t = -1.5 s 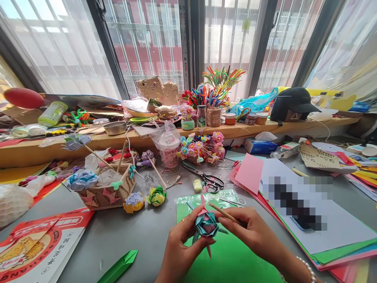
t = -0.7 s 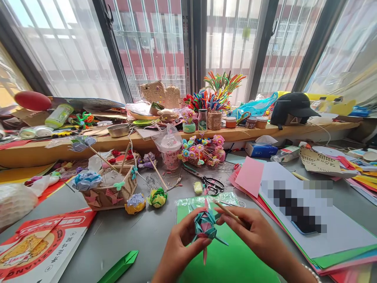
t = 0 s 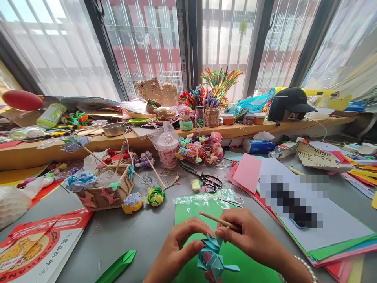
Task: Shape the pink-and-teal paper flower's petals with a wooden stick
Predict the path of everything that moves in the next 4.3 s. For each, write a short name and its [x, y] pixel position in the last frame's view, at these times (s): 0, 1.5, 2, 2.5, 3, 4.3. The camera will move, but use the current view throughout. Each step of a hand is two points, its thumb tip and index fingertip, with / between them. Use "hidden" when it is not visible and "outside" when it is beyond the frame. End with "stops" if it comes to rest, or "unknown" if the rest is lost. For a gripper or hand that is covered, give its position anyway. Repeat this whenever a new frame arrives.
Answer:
pink-and-teal paper flower: [211, 258] [218, 267] [219, 272] [212, 228] [213, 223] [204, 220]
wooden stick: [223, 222] [217, 219] [217, 221] [228, 200] [228, 200] [223, 219]
left hand: [202, 239]/[213, 238] [202, 233]/[225, 249] [206, 241]/[225, 261] [195, 223]/[203, 204] [215, 245]/[203, 202] [200, 227]/[209, 223]
right hand: [213, 231]/[226, 242] [210, 230]/[226, 246] [210, 233]/[223, 250] [220, 205]/[231, 223] [220, 202]/[225, 216] [210, 227]/[214, 231]

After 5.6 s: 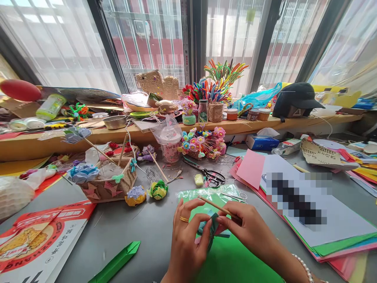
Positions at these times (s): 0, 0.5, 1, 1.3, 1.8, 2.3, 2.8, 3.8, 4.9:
pink-and-teal paper flower: [211, 226] [214, 231] [213, 229] [214, 230] [209, 209] [206, 209] [206, 209] [206, 206] [202, 211]
wooden stick: [224, 211] [224, 207] [224, 207] [225, 207] [238, 203] [230, 210] [230, 213] [231, 209] [225, 210]
left hand: [204, 222]/[211, 223] [206, 221]/[211, 224] [204, 221]/[211, 224] [206, 221]/[212, 223] [215, 221]/[202, 198] [211, 220]/[203, 203] [206, 218]/[202, 203] [202, 215]/[191, 191] [211, 212]/[201, 200]
right hand: [216, 218]/[220, 228] [215, 217]/[220, 227] [216, 214]/[221, 226] [215, 216]/[222, 226] [225, 205]/[224, 211] [229, 212]/[221, 213] [225, 213]/[222, 220] [223, 210]/[221, 215] [216, 212]/[225, 229]

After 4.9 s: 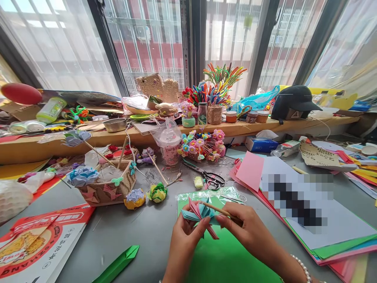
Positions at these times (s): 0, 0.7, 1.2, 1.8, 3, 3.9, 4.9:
pink-and-teal paper flower: [201, 214] [202, 212] [201, 212] [204, 214] [208, 199] [206, 209] [210, 216]
wooden stick: [225, 213] [225, 208] [225, 207] [224, 207] [236, 212] [236, 246] [246, 248]
left hand: [210, 215]/[201, 203] [210, 216]/[201, 206] [210, 217]/[201, 207] [212, 218]/[203, 205] [204, 225]/[206, 222] [204, 229]/[207, 231] [204, 236]/[204, 232]
right hand: [216, 215]/[225, 233] [215, 216]/[225, 227] [216, 216]/[222, 225] [217, 214]/[222, 226] [223, 208]/[220, 213] [227, 236]/[216, 230] [232, 237]/[220, 231]

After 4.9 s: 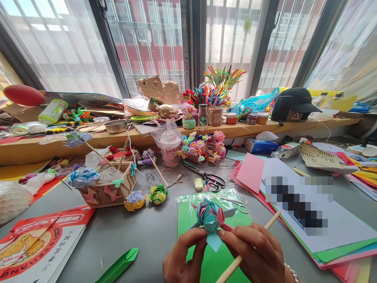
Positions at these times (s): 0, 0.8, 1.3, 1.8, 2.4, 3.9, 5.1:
pink-and-teal paper flower: [210, 218] [207, 211] [207, 217] [207, 215] [209, 218] [211, 233] [200, 206]
wooden stick: [247, 251] [233, 224] [234, 217] [233, 216] [233, 216] [222, 209] [223, 218]
left hand: [205, 239]/[204, 234] [201, 227]/[207, 226] [202, 224]/[205, 225] [203, 220]/[205, 223] [202, 220]/[205, 224] [207, 222]/[208, 230] [197, 215]/[196, 204]
right hand: [233, 240]/[220, 234] [223, 219]/[217, 219] [217, 216]/[215, 219] [216, 214]/[214, 217] [215, 218]/[214, 223] [214, 222]/[217, 228] [217, 216]/[211, 214]

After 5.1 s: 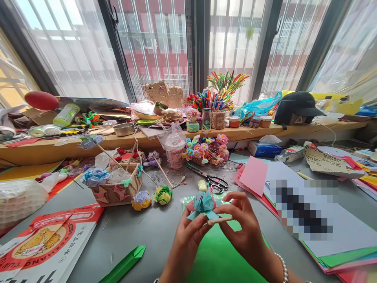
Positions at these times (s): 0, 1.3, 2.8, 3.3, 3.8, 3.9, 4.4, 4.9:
pink-and-teal paper flower: [204, 206] [205, 216] [208, 230] [207, 229] [207, 218] [207, 218] stops
wooden stick: [227, 219] [243, 233] [239, 225] [245, 222] [241, 218] [241, 215] [241, 216] [241, 210]
left hand: [202, 214]/[201, 204] [210, 225]/[203, 210] [211, 246]/[210, 225] [210, 247]/[210, 220] [209, 227]/[205, 210] [210, 226]/[204, 210] [214, 225]/[197, 194] [214, 228]/[193, 194]
right hand: [221, 216]/[216, 214] [217, 223]/[217, 229] [218, 239]/[221, 241] [219, 236]/[223, 233] [222, 226]/[221, 228] [221, 228]/[219, 227] [223, 214]/[226, 226] [221, 223]/[225, 223]

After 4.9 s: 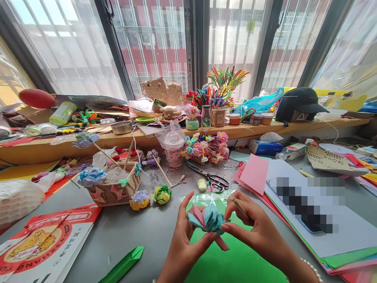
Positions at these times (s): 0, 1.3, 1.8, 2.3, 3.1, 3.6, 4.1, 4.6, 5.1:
pink-and-teal paper flower: [210, 219] [209, 222] [210, 224] [210, 218] [211, 214] [203, 214] [203, 217] [210, 207] [213, 214]
wooden stick: [242, 211] [240, 216] [243, 212] [241, 217] [236, 246] [233, 244] [234, 232] [243, 213] [236, 214]
left hand: [214, 229]/[192, 193] [212, 230]/[197, 194] [210, 231]/[202, 199] [207, 225]/[196, 194] [209, 225]/[200, 196] [202, 222]/[199, 198] [203, 226]/[201, 205] [195, 214]/[184, 192] [203, 219]/[207, 222]
right hand: [221, 225]/[226, 224] [222, 227]/[226, 232] [220, 230]/[225, 219] [219, 222]/[224, 228] [222, 225]/[220, 227] [218, 227]/[217, 225] [222, 227]/[219, 234] [223, 215]/[223, 220] [221, 218]/[220, 224]

